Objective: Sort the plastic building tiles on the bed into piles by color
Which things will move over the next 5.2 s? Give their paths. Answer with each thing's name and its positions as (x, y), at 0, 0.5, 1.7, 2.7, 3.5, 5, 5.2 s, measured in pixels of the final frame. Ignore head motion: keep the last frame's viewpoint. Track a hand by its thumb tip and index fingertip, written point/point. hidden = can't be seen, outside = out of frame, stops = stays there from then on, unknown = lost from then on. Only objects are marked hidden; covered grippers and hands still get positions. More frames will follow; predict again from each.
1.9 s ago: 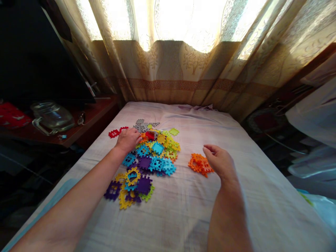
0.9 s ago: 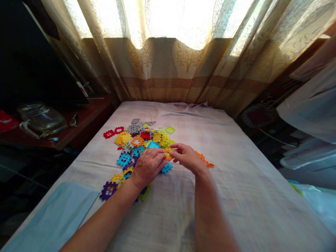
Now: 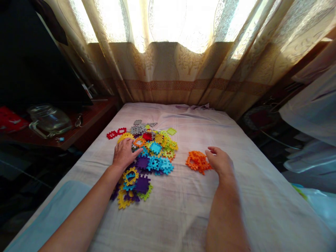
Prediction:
orange window tile: hidden hidden hidden hidden (149, 147) (161, 153) (167, 155)
heap of mixed-color tiles: (145, 161) (145, 161) (145, 158) (143, 161) (140, 161) (134, 157) (134, 157)
left hand: (140, 148)/(134, 141) (137, 147)/(132, 140) (153, 164)/(153, 151) (153, 158)/(153, 146) (147, 150)/(147, 148) (161, 150)/(157, 151) (164, 152)/(161, 151)
right hand: (206, 151)/(207, 149) (200, 147)/(199, 145) (202, 155)/(199, 154) (194, 149)/(191, 150) (207, 143)/(204, 144) (171, 149)/(169, 146) (172, 152)/(170, 153)

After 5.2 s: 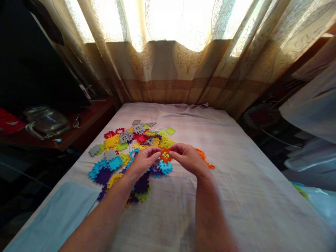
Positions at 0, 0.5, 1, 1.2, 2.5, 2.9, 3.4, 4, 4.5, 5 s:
orange window tile: (165, 155) (196, 154) hidden hidden hidden hidden hidden hidden hidden hidden
orange lattice tile: hidden (170, 156) (170, 156) (170, 156) (194, 155) hidden hidden hidden hidden hidden
left hand: (162, 152)/(160, 152) (169, 168)/(170, 157) (160, 172)/(155, 158) (157, 172)/(153, 157) (157, 171)/(154, 158) (155, 165)/(154, 155) (152, 146)/(149, 137) (142, 136)/(134, 130) (157, 150)/(156, 142) (150, 133)/(142, 127)
right hand: (170, 153)/(168, 154) (203, 152)/(199, 154) (197, 149)/(194, 148) (183, 153)/(179, 153) (196, 158)/(198, 157) (196, 153)/(195, 151) (190, 150)/(190, 149) (189, 150)/(188, 148) stops

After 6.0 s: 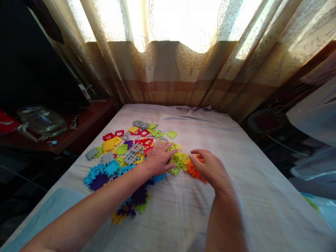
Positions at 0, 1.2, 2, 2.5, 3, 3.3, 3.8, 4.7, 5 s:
pile of orange tiles: (195, 169) (195, 169) (196, 169) (197, 159) (218, 138) (223, 134) (228, 139) stops
left hand: (174, 164)/(177, 150) (132, 148)/(131, 140) (118, 187)/(112, 171) (127, 191)/(121, 173) (128, 184)/(125, 169) (128, 185)/(126, 170) (133, 181)/(129, 167) (109, 161)/(114, 157) (105, 161)/(112, 158)
right hand: (192, 155)/(190, 153) (198, 155)/(197, 154) (192, 178)/(196, 159) (191, 162)/(192, 152) (215, 138)/(218, 133) (218, 133)/(223, 130) (195, 145)/(194, 137) (172, 165)/(171, 166) (162, 173)/(168, 163)

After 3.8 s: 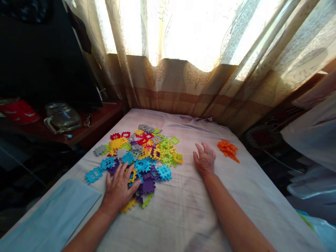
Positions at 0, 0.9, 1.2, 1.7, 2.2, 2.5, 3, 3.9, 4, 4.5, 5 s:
blue cutout tile: (164, 172) (164, 172) (166, 172) (169, 169) (188, 172) (186, 171) (186, 171) (186, 171) (186, 171) (186, 171) hidden
solid blue square tile: hidden hidden hidden (168, 174) (168, 174) (168, 174) (169, 175) (175, 171) (182, 169) (196, 170) (192, 171)
left hand: (137, 180)/(133, 166) (118, 158)/(121, 155) (115, 157)/(119, 156) (116, 157)/(121, 156) (117, 156)/(121, 156) stops
right hand: (196, 152)/(195, 145) (174, 168)/(173, 169) (164, 174)/(170, 166) (173, 174)/(177, 165) (191, 177)/(192, 170) (172, 179)/(171, 171) (170, 181)/(169, 172) (175, 176)/(178, 166) (182, 174)/(185, 165) (196, 174)/(201, 168) (177, 175)/(174, 170)

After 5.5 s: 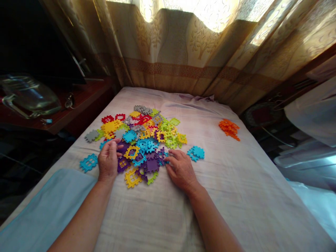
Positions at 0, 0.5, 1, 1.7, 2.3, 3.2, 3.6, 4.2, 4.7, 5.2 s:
blue arch cutout tile: (165, 157) (167, 156) (202, 151) (205, 157) (205, 157) (205, 157) hidden hidden hidden hidden
blue square frame tile: (139, 160) (139, 160) (139, 160) (139, 160) (139, 160) (146, 159) (183, 149) (206, 152) stops
left hand: (114, 142)/(118, 141) (113, 141)/(118, 141) (113, 142)/(117, 142) (101, 142)/(107, 141) (113, 144)/(117, 141) (104, 143)/(109, 140) (104, 143)/(109, 140) (105, 144)/(110, 141) (101, 158)/(96, 148) (97, 164)/(90, 159)
right hand: (168, 164)/(164, 160) (174, 156)/(169, 155) (211, 147)/(207, 148) (214, 151)/(211, 151) (180, 152)/(176, 151) (146, 162)/(148, 155) (184, 155)/(187, 149) (207, 153)/(208, 149) stops

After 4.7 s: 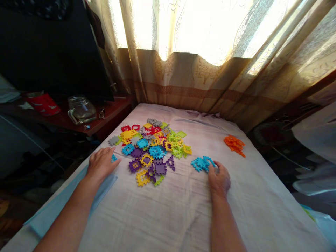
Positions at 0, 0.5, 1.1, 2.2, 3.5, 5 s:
blue window tile: (113, 158) (112, 159) (170, 166) hidden hidden hidden
blue plastic tile: hidden hidden (157, 151) (157, 151) (191, 152) (207, 158)
left hand: (119, 158)/(116, 150) (115, 163)/(111, 159) (171, 172)/(169, 157) (133, 152)/(133, 148) stops
right hand: (211, 165)/(213, 162) (211, 165)/(213, 162) (177, 165)/(176, 162) (218, 161)/(218, 161) (191, 156)/(190, 155) (155, 146)/(150, 144)

